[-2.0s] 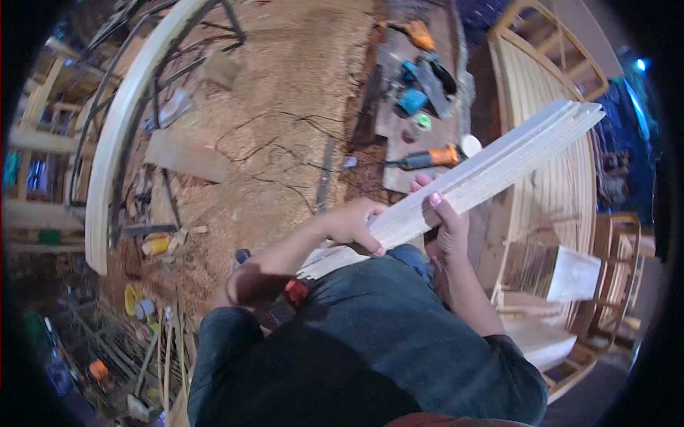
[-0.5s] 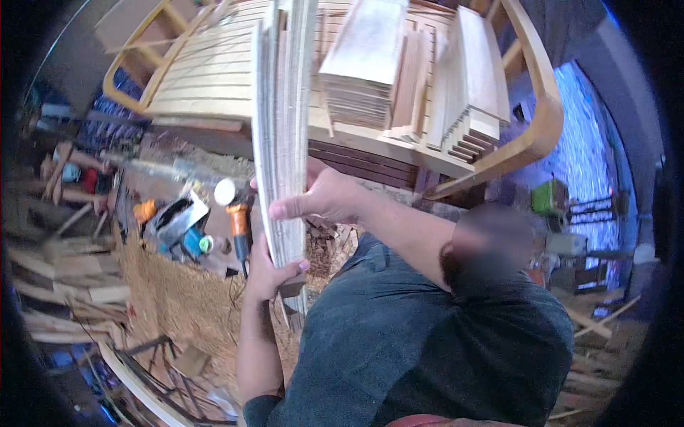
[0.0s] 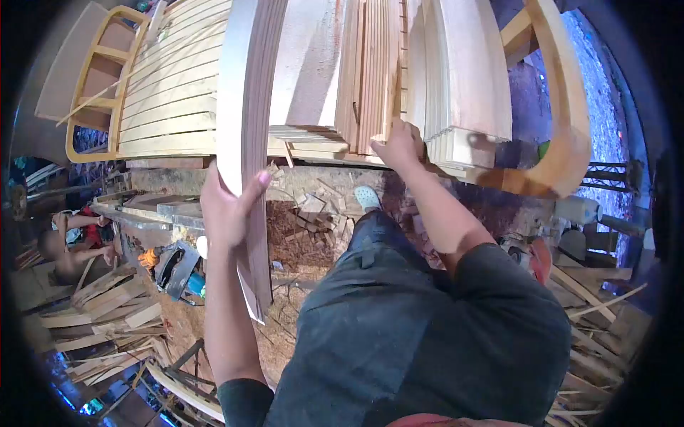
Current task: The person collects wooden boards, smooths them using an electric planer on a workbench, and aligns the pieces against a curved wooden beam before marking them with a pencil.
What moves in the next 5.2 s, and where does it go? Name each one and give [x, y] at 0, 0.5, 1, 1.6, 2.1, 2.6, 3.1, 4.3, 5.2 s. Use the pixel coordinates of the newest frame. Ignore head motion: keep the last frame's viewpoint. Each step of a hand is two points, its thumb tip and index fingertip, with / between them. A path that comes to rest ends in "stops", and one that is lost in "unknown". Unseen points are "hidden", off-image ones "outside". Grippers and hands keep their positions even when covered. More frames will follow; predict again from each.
bundle of pale wooden boards: [246, 133] [282, 76] [288, 70] [286, 76] stops
stack of thin wooden slats: [378, 69] [374, 57] [380, 54] [392, 64] stops
left hand: [265, 175]/[238, 166] [296, 92]/[263, 84] [299, 95]/[267, 83] stops
right hand: [374, 142]/[394, 124] [361, 108]/[360, 104] [367, 111]/[366, 108] [385, 110]/[396, 99] [362, 123]/[368, 112] [364, 124]/[368, 130] [357, 116]/[359, 119] [357, 119]/[366, 122] [384, 111]/[417, 110]

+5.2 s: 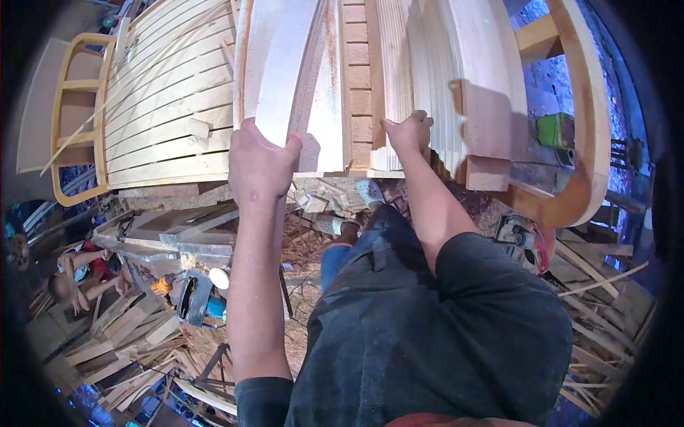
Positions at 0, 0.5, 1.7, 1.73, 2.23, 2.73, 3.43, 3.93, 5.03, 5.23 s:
stack of thin wooden slats: [397, 75] [387, 67] [360, 79] [360, 79] [361, 82] [361, 83] [362, 83] [362, 83] [370, 76] [372, 73]
right hand: [388, 123]/[423, 119] [376, 117]/[402, 108] [359, 122]/[376, 101] [359, 123]/[376, 100] [359, 123]/[375, 102] [363, 123]/[375, 99] [364, 120]/[379, 102] [367, 118]/[377, 98] [377, 114]/[379, 111] [377, 119]/[387, 110]

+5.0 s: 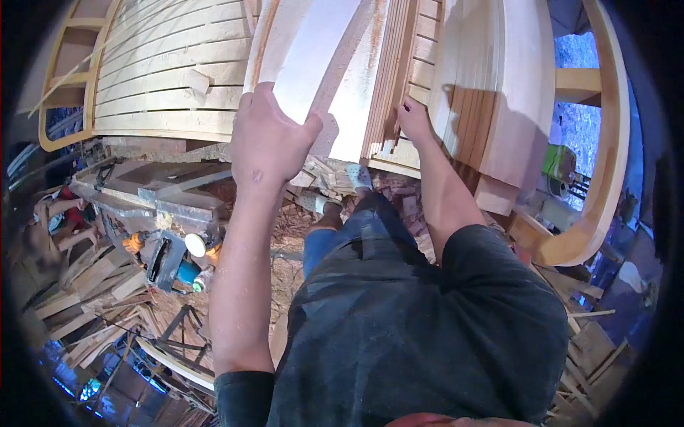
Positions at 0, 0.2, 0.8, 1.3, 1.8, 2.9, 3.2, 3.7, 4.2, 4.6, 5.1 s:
stack of thin wooden slats: [395, 64] [399, 62] [400, 68] [399, 73] [406, 49] [436, 58] [437, 59] [438, 62] [439, 65] [398, 72] [398, 72]
right hand: [393, 105]/[396, 101] [393, 109]/[404, 103] [399, 123]/[415, 117] [403, 124]/[412, 122] [415, 131]/[417, 124] [429, 117]/[434, 119] [429, 123]/[432, 125] [424, 133]/[428, 132] [421, 136]/[425, 129] [424, 136]/[429, 134] [427, 132]/[429, 133]

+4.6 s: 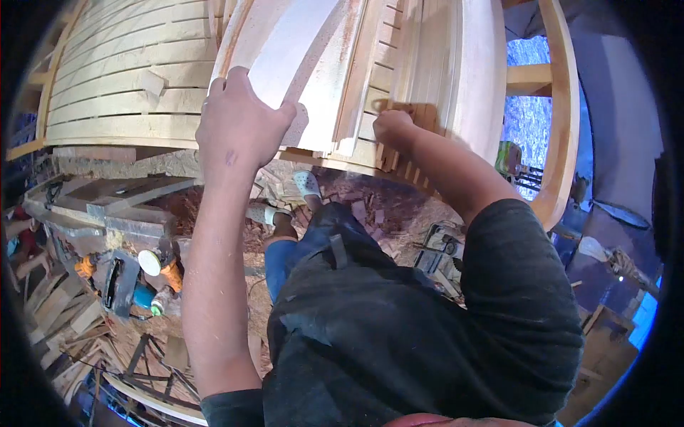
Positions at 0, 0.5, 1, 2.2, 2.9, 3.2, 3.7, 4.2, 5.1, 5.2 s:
bundle of pale wooden boards: [276, 83] [272, 84] [274, 77] [224, 213] [236, 367] [252, 404] [236, 409] [180, 401] [105, 378] [95, 359]
left hand: [282, 104]/[243, 86] [284, 104]/[243, 87] [285, 106]/[245, 83] [244, 299]/[226, 286] [264, 388]/[247, 389] [271, 408]/[259, 410] [255, 410]/[247, 411] [193, 405]/[185, 400] [110, 388]/[107, 387] [106, 386]/[104, 385]
right hand: [380, 134]/[384, 132] [383, 130]/[384, 131] [365, 134]/[367, 131] [317, 181]/[306, 174] [239, 353]/[230, 349] [245, 394]/[236, 400] [230, 410]/[227, 412] [173, 398]/[171, 399] [104, 369]/[99, 365] [97, 361]/[91, 357]

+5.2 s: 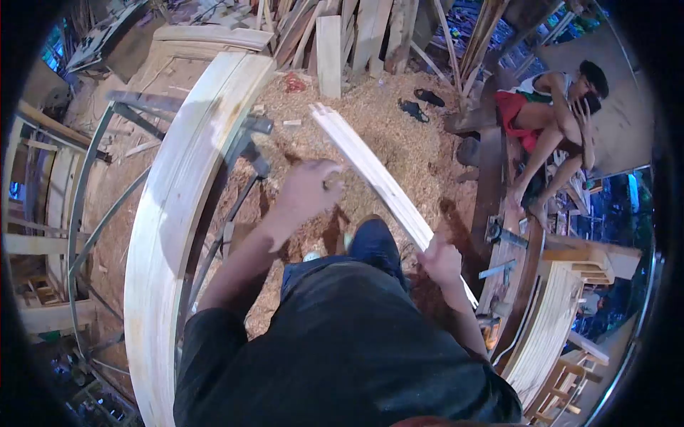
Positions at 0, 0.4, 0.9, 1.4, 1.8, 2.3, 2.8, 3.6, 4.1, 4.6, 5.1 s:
bundle of pale wooden boards: [404, 211] [422, 116] [354, 40] [286, 18] [219, 9] [180, 16] [122, 38] [71, 54] [75, 55] stops
left hand: [338, 186]/[338, 170] [222, 96]/[207, 96] [213, 98]/[196, 99] [180, 97]/[170, 112] [166, 111]/[161, 124] [78, 97]/[75, 102] [101, 94]/[101, 97] [64, 92]/[65, 94] [63, 102]/[63, 105] [70, 59]/[69, 62] [78, 52]/[74, 53]
right hand: [421, 253]/[435, 240] [435, 136]/[445, 127] [366, 43]/[369, 36] [306, 5]/[305, 2] [232, 4]/[232, 1] [186, 10]/[189, 8] [127, 31]/[130, 30] [71, 54]/[76, 52] [74, 58]/[78, 54] [77, 57]/[79, 52] [80, 39]/[82, 37]

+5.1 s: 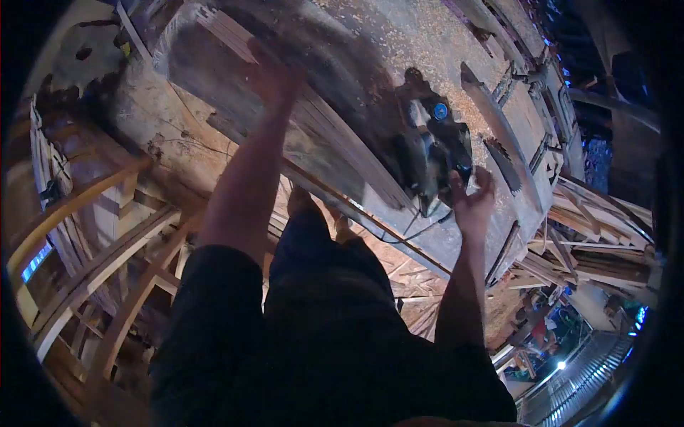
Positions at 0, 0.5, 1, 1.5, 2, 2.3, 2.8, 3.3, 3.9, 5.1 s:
bundle of pale wooden boards: [315, 117] [339, 142] [351, 155] [331, 128] [301, 95] [293, 86] [249, 48] [246, 62] [249, 34] [326, 111]
electric hand planer: [440, 149] [450, 212] [426, 235] [402, 195] [375, 158] [375, 160] [308, 93] [299, 87] [297, 76] [228, 20]
left hand: [292, 62]/[249, 43] [293, 57]/[254, 38] [294, 58]/[257, 38] [295, 59]/[256, 42] [278, 42]/[242, 28] [232, 17]/[202, 7] [231, 14]/[204, 6] [219, 17]/[193, 10] [398, 167]/[409, 159] [399, 190]/[406, 186]
right hand: [460, 172]/[472, 169] [468, 242]/[462, 240] [437, 267]/[439, 251] [409, 233]/[414, 213] [374, 188]/[383, 185] [374, 194]/[382, 179] [284, 101]/[302, 91] [276, 95]/[288, 73] [280, 92]/[291, 82] [206, 11]/outside

